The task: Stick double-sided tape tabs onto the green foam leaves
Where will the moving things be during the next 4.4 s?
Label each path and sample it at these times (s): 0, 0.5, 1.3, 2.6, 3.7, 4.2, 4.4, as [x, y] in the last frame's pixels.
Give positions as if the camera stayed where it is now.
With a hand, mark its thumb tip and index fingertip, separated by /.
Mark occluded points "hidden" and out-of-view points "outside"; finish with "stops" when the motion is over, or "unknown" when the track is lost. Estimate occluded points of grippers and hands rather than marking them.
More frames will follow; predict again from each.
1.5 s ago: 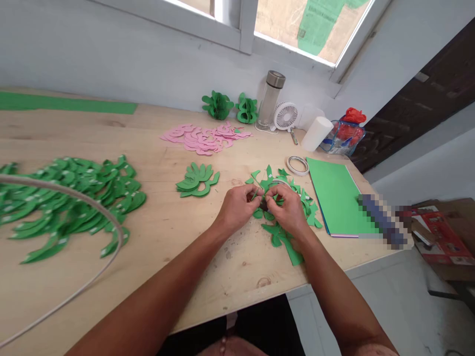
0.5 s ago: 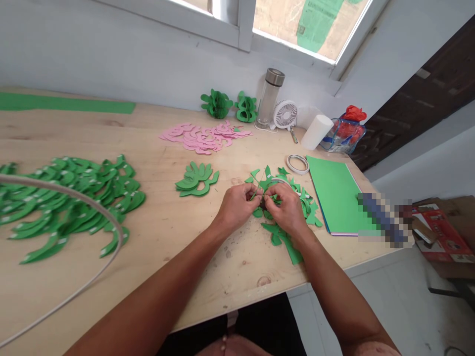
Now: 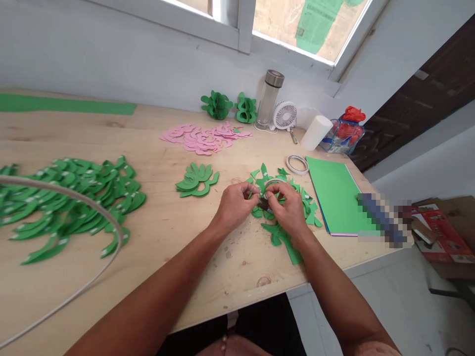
green foam leaf cutout: [259, 188] [259, 178] [257, 180] [253, 180] [245, 185] hidden hidden
left hand: [260, 196]/[257, 201] [264, 196]/[261, 198] [264, 194]/[259, 198] [260, 187]/[258, 190] [248, 187]/[247, 185] unknown
right hand: [269, 194]/[266, 196] [266, 195]/[268, 199] [267, 193]/[270, 197] [265, 197]/[269, 202] [268, 200]/[265, 201] stops

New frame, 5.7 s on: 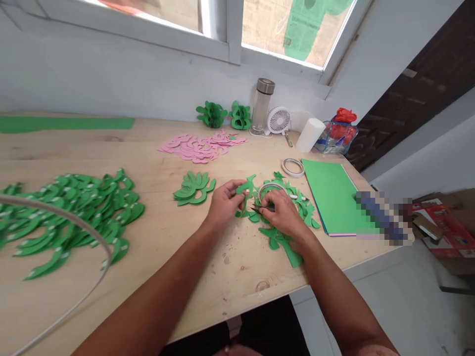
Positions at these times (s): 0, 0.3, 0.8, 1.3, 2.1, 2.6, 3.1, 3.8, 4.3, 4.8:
green foam leaf cutout: [244, 194] [245, 194] [244, 195] [251, 204] [250, 208] [250, 211] stops
left hand: [251, 196]/[250, 186] [251, 194]/[250, 188] [248, 193]/[247, 175] [255, 198]/[259, 195] [258, 199]/[258, 201] [257, 199]/[257, 204] stops
right hand: [262, 209]/[264, 209] [264, 202]/[267, 206] [267, 200]/[268, 203] [263, 200]/[266, 202] [260, 204]/[262, 205] [260, 205]/[263, 207] [260, 205]/[263, 208] [258, 203]/[264, 210] [260, 198]/[264, 209] [259, 204]/[262, 208]

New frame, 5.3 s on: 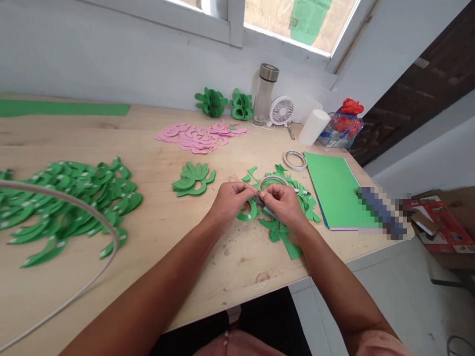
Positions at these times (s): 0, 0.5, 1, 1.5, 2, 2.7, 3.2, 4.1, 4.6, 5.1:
green foam leaf cutout: [250, 206] [251, 206] [250, 206] [248, 204] [251, 203] [252, 203] [252, 203] [253, 201] [253, 199] [254, 194]
left hand: [259, 193]/[259, 199] [259, 192]/[258, 197] [260, 193]/[259, 199] [259, 191]/[258, 196] [262, 192]/[260, 195] [260, 194]/[257, 196] [259, 194]/[256, 196] [259, 194]/[258, 196] [256, 186]/[254, 187] [249, 181]/[246, 183]
right hand: [259, 194]/[264, 201] [260, 194]/[264, 201] [258, 196]/[264, 202] [261, 195]/[263, 200] [262, 195]/[263, 198] [261, 196]/[262, 199] [262, 195]/[263, 199] [262, 193]/[264, 196] [263, 191]/[265, 195] [268, 187]/[269, 192]

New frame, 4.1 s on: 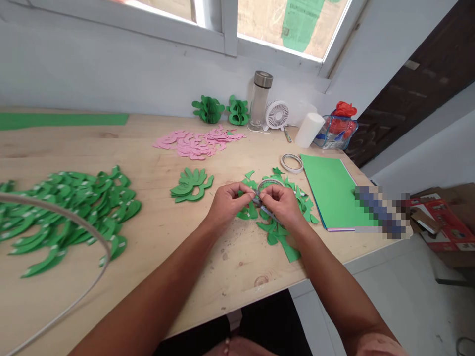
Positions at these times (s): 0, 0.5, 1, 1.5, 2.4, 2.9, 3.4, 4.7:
green foam leaf cutout: [250, 205] [250, 203] [251, 198] [254, 198] [234, 185] stops
small dark thread snips: [263, 208] [267, 210] [270, 207] [272, 205] [275, 199] [271, 195] hidden hidden
thin white double-sided tape roll: [271, 191] [271, 191] [271, 191] [271, 191] [271, 191] [271, 191] hidden [283, 191]
left hand: [256, 197]/[254, 199] [253, 190]/[250, 191] [246, 185]/[243, 187] [257, 197]/[256, 200] [236, 181]/[234, 183] stops
right hand: [259, 196]/[261, 200] [260, 194]/[262, 198] [264, 190]/[266, 195] [266, 188]/[268, 194] [273, 190]/[272, 194] [272, 189]/[270, 189] [263, 197]/[261, 199] [256, 198]/[254, 197]

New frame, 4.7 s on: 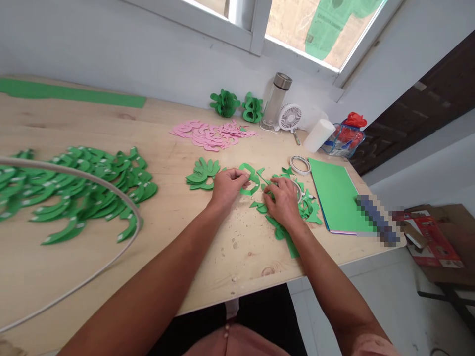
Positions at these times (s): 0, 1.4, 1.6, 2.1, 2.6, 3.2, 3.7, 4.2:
green foam leaf cutout: [249, 180] [257, 183] [263, 188] [268, 192] stops
left hand: [252, 176]/[250, 179] [257, 182]/[256, 184] [264, 189]/[264, 191] [266, 192]/[268, 193] stops
right hand: [266, 195]/[264, 194] [275, 187]/[275, 189] [275, 188]/[275, 191] [275, 187]/[277, 191] [273, 191]/[274, 194] [274, 188]/[276, 192] stops

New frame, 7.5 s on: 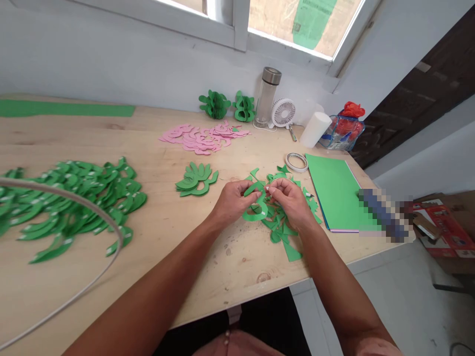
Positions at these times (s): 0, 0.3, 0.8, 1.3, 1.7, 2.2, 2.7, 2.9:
right hand: [267, 188]/[270, 192] [264, 192]/[268, 196] [264, 196]/[267, 199] [264, 198]/[265, 200] [264, 198]/[264, 200] [265, 196]/[265, 199] [265, 195]/[265, 194] [263, 196]/[266, 199]

